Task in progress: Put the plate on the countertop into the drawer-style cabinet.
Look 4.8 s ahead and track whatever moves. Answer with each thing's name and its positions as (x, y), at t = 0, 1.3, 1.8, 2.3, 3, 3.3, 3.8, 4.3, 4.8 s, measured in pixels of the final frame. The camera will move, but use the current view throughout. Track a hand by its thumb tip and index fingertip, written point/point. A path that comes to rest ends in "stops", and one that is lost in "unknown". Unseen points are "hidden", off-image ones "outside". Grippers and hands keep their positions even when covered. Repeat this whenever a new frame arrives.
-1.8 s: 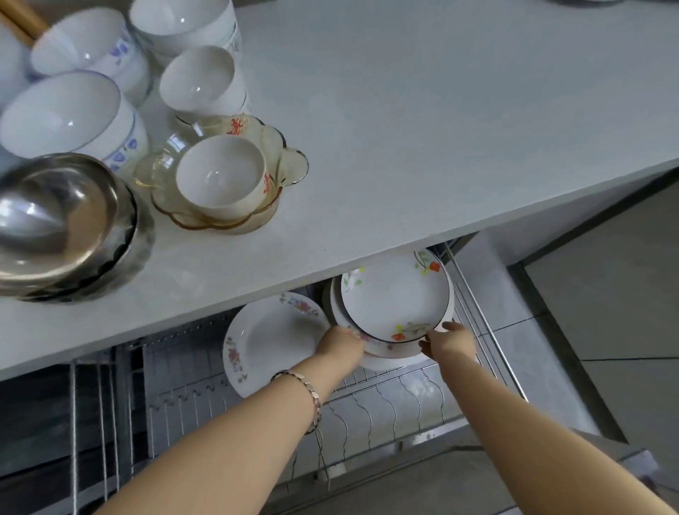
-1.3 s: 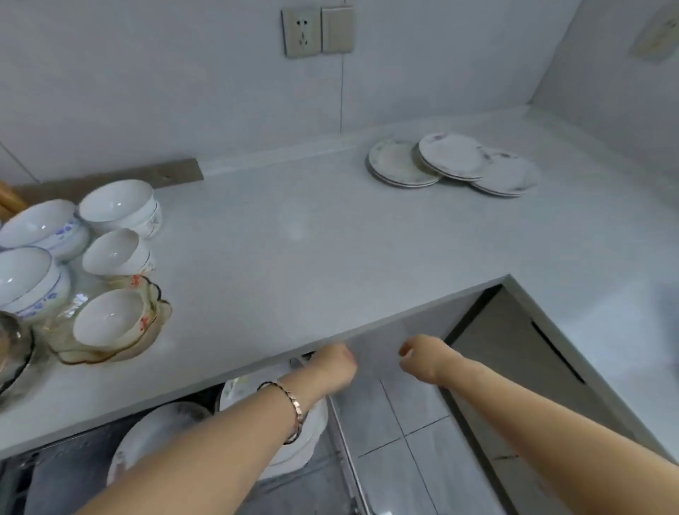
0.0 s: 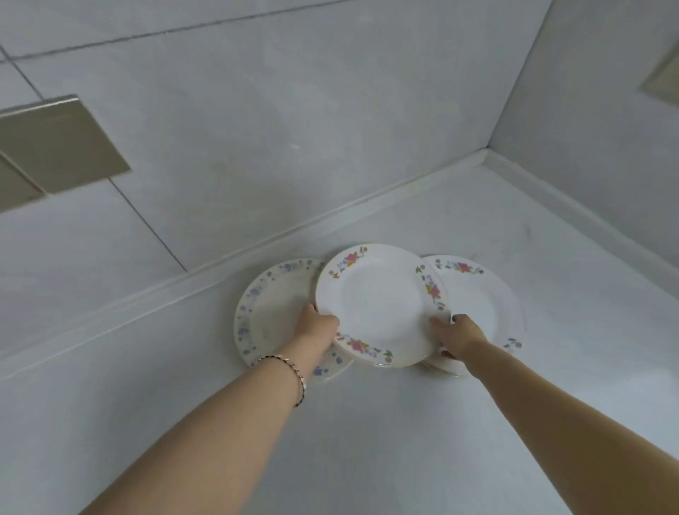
stack of white plates with pink flowers: (382, 305) outside hidden outside outside outside outside outside outside
right hand: (429, 317)/(445, 323) outside unknown

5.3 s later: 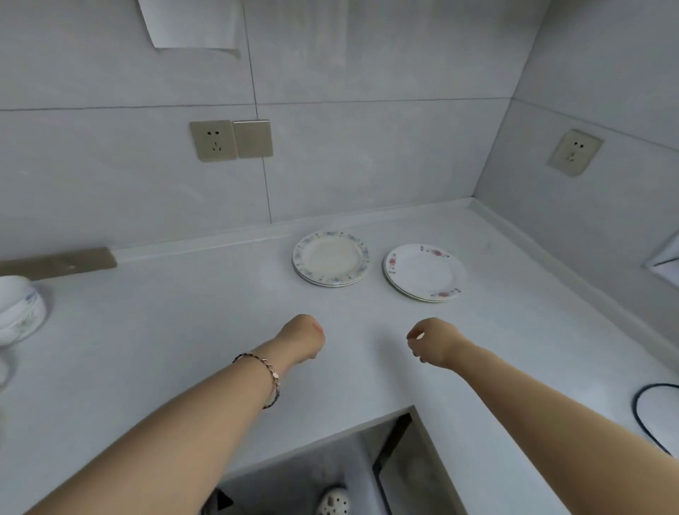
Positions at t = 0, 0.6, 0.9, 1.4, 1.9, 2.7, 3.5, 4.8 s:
stack of cream plates with blue flowers: (331, 258) (333, 259) (333, 266) (327, 300) (256, 475) outside outside outside
left hand: (311, 337)/(321, 340) (307, 268)/(299, 267) (304, 274)/(296, 270) (291, 325)/(290, 309) outside outside outside outside
right hand: (417, 341)/(412, 347) (353, 264)/(366, 270) (357, 271)/(364, 274) (365, 305)/(368, 303) (319, 472)/(319, 463) outside outside outside

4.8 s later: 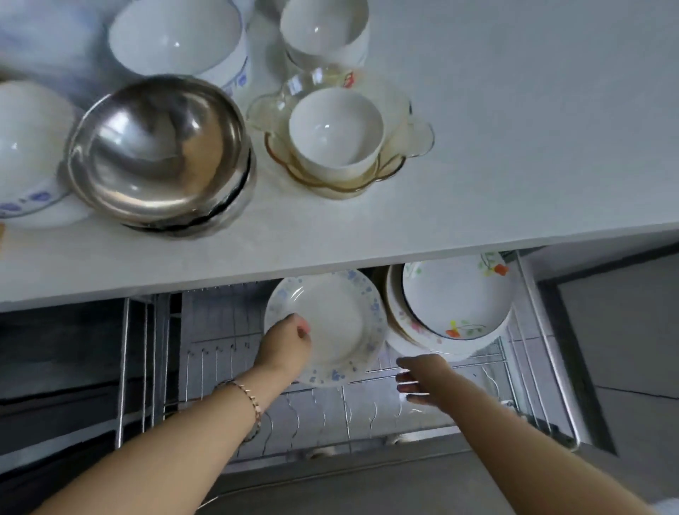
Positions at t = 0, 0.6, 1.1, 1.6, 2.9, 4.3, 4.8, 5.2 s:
stack of white plates with pink flowers: outside outside outside outside outside (355, 359) (337, 325) (334, 325)
left hand: (300, 332)/(306, 327) outside outside outside outside (296, 396)/(278, 374) (277, 337)/(270, 321) (278, 341)/(283, 310)
right hand: (396, 369)/(399, 374) outside outside outside outside (409, 364)/(411, 362) (379, 346)/(387, 341) (379, 343)/(385, 334)

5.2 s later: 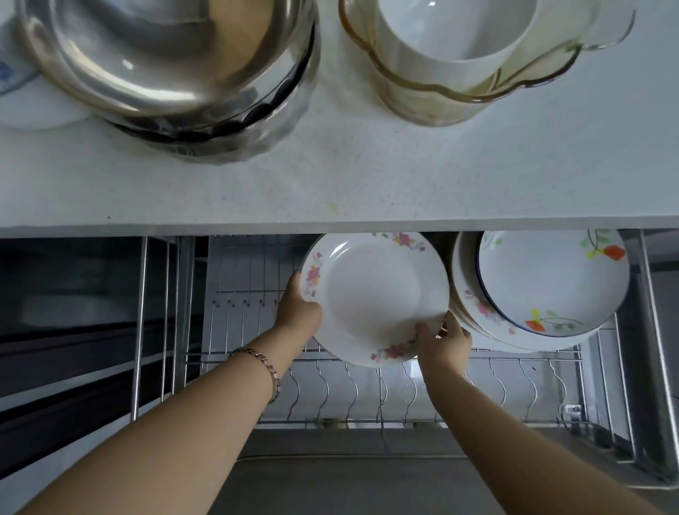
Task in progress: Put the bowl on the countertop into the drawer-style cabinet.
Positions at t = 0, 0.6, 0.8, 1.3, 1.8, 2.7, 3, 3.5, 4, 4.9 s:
amber glass dish with small white bowl: (459, 45) (459, 45) (459, 45) (476, 76) (339, 424) (240, 265) (236, 268) (58, 296) stops
stack of stainless steel bowls: (172, 62) (172, 62) (172, 62) (172, 62) (172, 62) (172, 62) (172, 62) (172, 62) (164, 330) (222, 410)
left hand: (310, 308)/(316, 273) (323, 291)/(334, 279) (296, 290)/(309, 275) (248, 352)/(264, 326) (171, 425)/(191, 401) (141, 319)/(150, 317) (140, 317)/(152, 311) (104, 268)/(133, 254) (54, 296)/(81, 250) (169, 412)/(165, 355)
right hand: (425, 324)/(432, 315) (512, 140)/(472, 224) (504, 88)/(470, 181) (516, 153)/(530, 123) (432, 511)/(423, 438) (248, 301)/(278, 276) (260, 298)/(271, 295) (154, 18)/(208, 111) (285, 355)/(263, 302) (261, 403)/(284, 370)

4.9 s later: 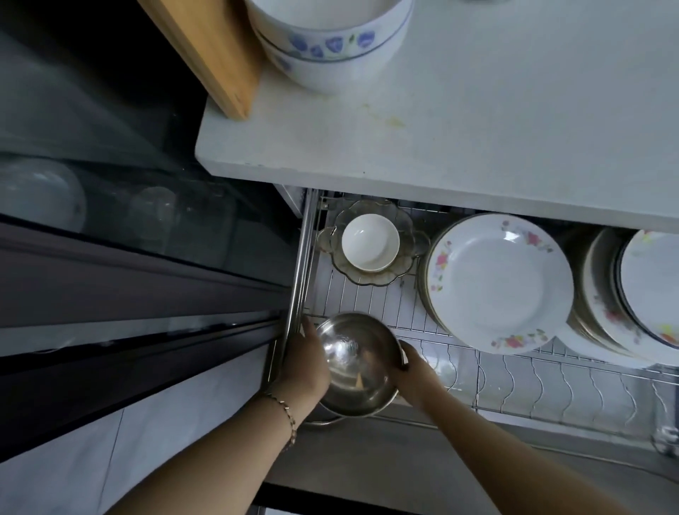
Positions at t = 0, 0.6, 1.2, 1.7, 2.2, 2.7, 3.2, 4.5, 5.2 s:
stack of white bowls with blue flowers: (331, 34) (331, 34) (522, 209) outside (666, 422) outside outside stops
stack of white bowls with blue flowers: outside outside outside outside outside outside outside (598, 32) outside
left hand: (306, 357)/(302, 307) (299, 12)/(287, 35) (438, 238)/(457, 184) (647, 426)/(656, 389) (629, 415)/(619, 396) (644, 416)/(640, 381) outside/(666, 370) outside/(502, 30) outside
right hand: (383, 365)/(396, 342) outside (621, 268)/(624, 183) outside outside outside outside outside/(649, 44) outside

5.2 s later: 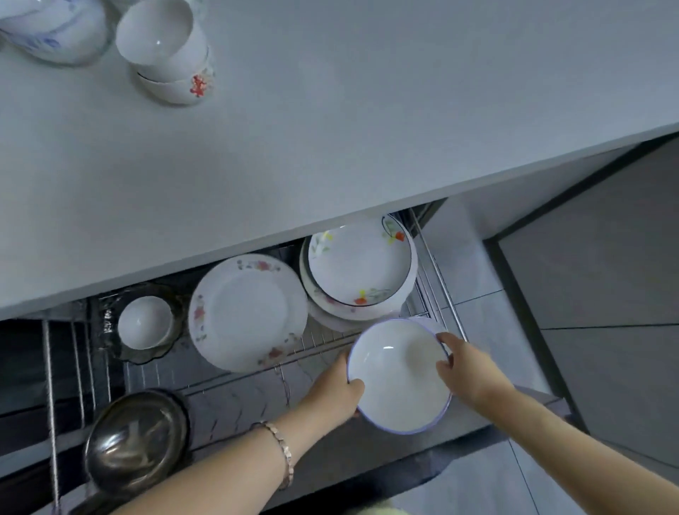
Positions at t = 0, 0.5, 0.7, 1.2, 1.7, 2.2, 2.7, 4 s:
stack of white bowls with blue flowers: (400, 376) (423, 359) (424, 359) (423, 357) (428, 350) stops
stack of small white bowls with red motif: (167, 50) (167, 50) (167, 50) (167, 50) (167, 50) (183, 50) (170, 177) (281, 404)
left hand: (353, 384)/(364, 354) (385, 370)/(381, 339) (387, 371)/(380, 339) (393, 361)/(381, 342) (235, 237)/(247, 236) (28, 223)/(42, 216) (89, 188)/(115, 204) (225, 397)/(233, 390)
right hand: (445, 361)/(429, 338) (458, 330)/(449, 322) (440, 321)/(424, 311) (439, 322)/(427, 307) (289, 238)/(282, 242) (175, 57)/(206, 82) (201, 210)/(190, 205) (302, 393)/(301, 369)

